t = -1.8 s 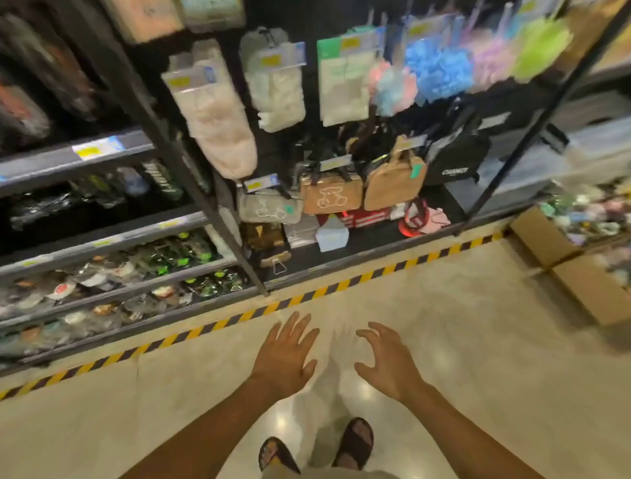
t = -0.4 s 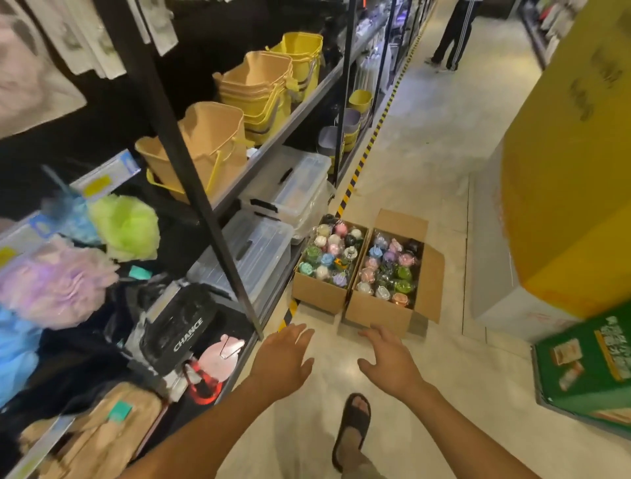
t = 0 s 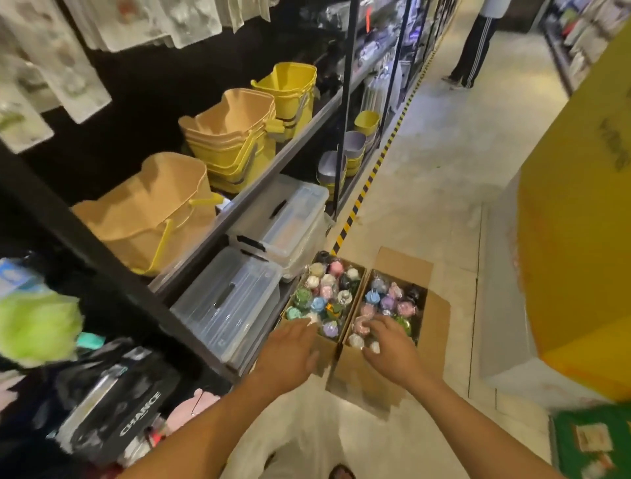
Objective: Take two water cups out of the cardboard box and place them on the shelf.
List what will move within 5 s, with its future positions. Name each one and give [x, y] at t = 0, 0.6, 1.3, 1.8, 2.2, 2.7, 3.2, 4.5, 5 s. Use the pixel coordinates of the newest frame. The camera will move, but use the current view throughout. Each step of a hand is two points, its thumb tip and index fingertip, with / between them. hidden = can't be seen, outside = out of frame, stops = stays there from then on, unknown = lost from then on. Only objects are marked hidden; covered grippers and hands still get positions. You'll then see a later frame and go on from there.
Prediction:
dark water bottle with black lid: [322, 258] [322, 258] [322, 258] [322, 258] [323, 255] [344, 237] [358, 235] [400, 203] [405, 195]
clear bottle with cream lid and purple latch: [317, 269] [317, 269] [317, 269] [317, 269] [317, 269] [321, 267] [319, 254] [370, 209] [375, 197]
left hand: [315, 358]/[314, 334] [312, 240]/[312, 226] [313, 268]/[311, 256] [312, 272]/[310, 258] [318, 270]/[316, 256] [314, 271]/[315, 261] [320, 259]/[315, 249] [370, 176]/[352, 188] [358, 154]/[377, 170]
right hand: [365, 354]/[364, 327] [345, 237]/[347, 226] [333, 257]/[331, 252] [326, 259]/[318, 250] [327, 260]/[326, 248] [348, 239]/[352, 230] [356, 240]/[363, 227] [401, 174]/[401, 183] [410, 178]/[399, 176]

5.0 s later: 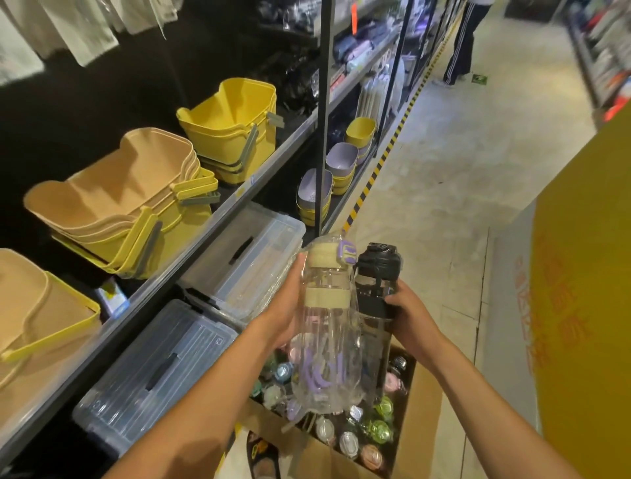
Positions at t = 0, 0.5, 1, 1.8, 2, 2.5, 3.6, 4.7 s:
dark water bottle with black lid: [375, 318] [378, 318] [309, 356] outside hidden hidden hidden hidden
clear bottle with cream lid and purple latch: [327, 324] [331, 325] [262, 399] outside hidden hidden hidden hidden
left hand: [304, 255]/[336, 273] [313, 286]/[320, 281] [254, 348]/[253, 335] outside unknown
right hand: [382, 297]/[370, 281] [392, 289]/[376, 284] [298, 343]/[304, 302] outside unknown

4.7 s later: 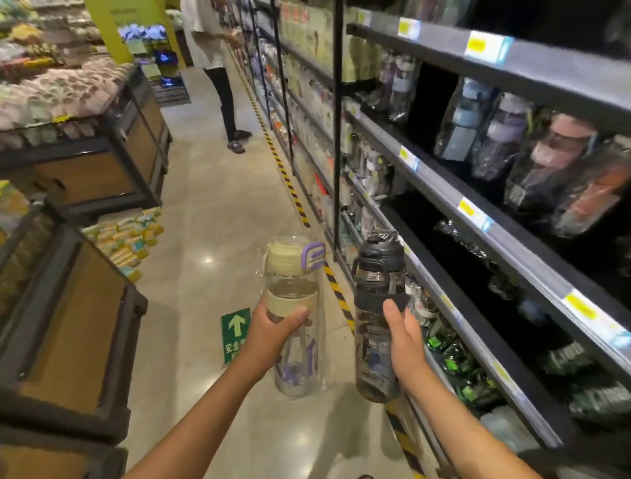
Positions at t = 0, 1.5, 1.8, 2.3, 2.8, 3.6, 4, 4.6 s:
dark water bottle with black lid: [379, 316] outside hidden hidden outside outside outside outside
clear bottle with cream lid and purple latch: [294, 316] [623, 71] outside [625, 51] [627, 48] [625, 50] outside outside
left hand: [306, 310]/[295, 288] outside outside outside outside outside outside outside
right hand: [382, 292]/[383, 290] outside unknown

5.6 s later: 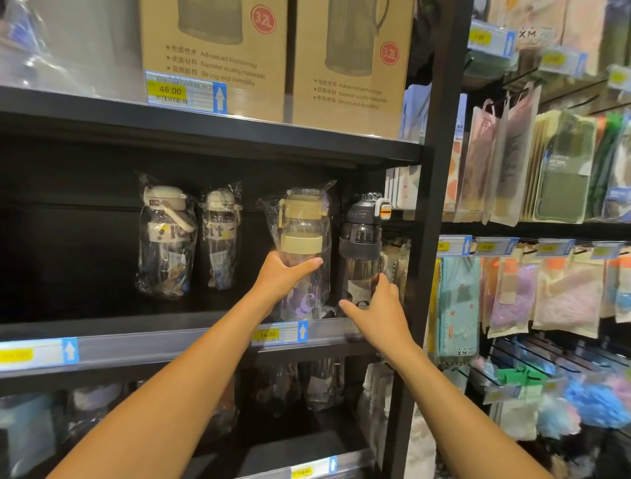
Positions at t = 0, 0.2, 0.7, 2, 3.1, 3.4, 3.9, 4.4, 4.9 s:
left hand: [320, 261]/[303, 250] [318, 263]/[304, 252] [307, 301]/[265, 256] outside outside outside outside outside outside
right hand: [340, 301]/[377, 271] [342, 303]/[384, 266] [358, 314]/[383, 280] outside outside outside outside outside outside

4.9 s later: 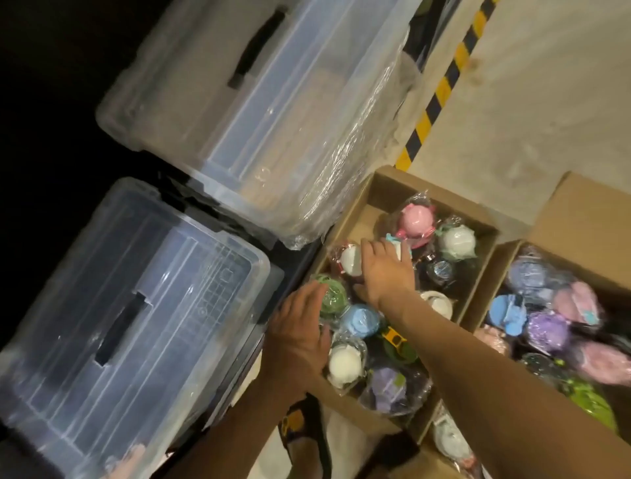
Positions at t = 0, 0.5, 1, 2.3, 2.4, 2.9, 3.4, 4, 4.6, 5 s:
clear bottle with red handle and white cap: [350, 259] [352, 254] [469, 283] [465, 319] [471, 319] outside hidden hidden hidden hidden
green water bottle: [330, 295] [330, 295] [330, 295] [334, 295] [333, 293] [353, 323] hidden hidden hidden hidden
left hand: [328, 323]/[324, 284] [324, 330]/[305, 297] [320, 320]/[326, 274] [317, 306]/[332, 267] [318, 311]/[330, 263] [325, 420]/[334, 260] unknown
right hand: [354, 285]/[365, 239] [343, 272]/[366, 240] [469, 320]/[507, 259] [468, 352]/[499, 305] [473, 351]/[508, 304] outside unknown

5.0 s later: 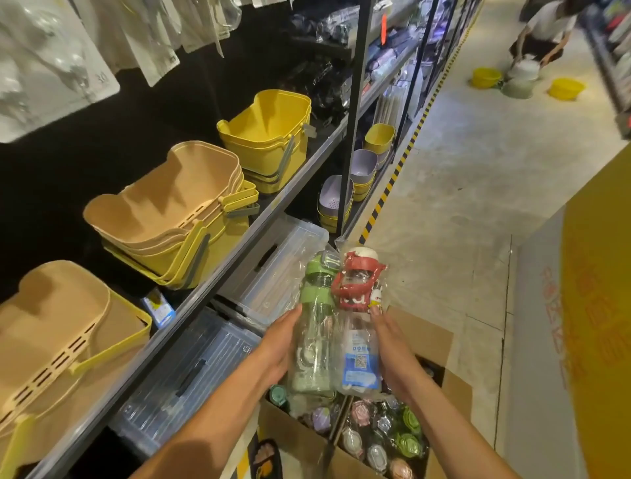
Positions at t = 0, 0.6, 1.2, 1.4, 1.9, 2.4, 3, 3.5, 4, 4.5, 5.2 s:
clear bottle with red handle and white cap: [359, 320] [296, 361] outside outside hidden hidden hidden hidden hidden hidden hidden
green water bottle: [317, 324] [255, 392] outside outside hidden hidden hidden hidden hidden hidden hidden
left hand: [300, 309]/[317, 316] [264, 362]/[250, 358] outside outside unknown
right hand: [375, 304]/[367, 300] [295, 345]/[292, 339] outside outside unknown

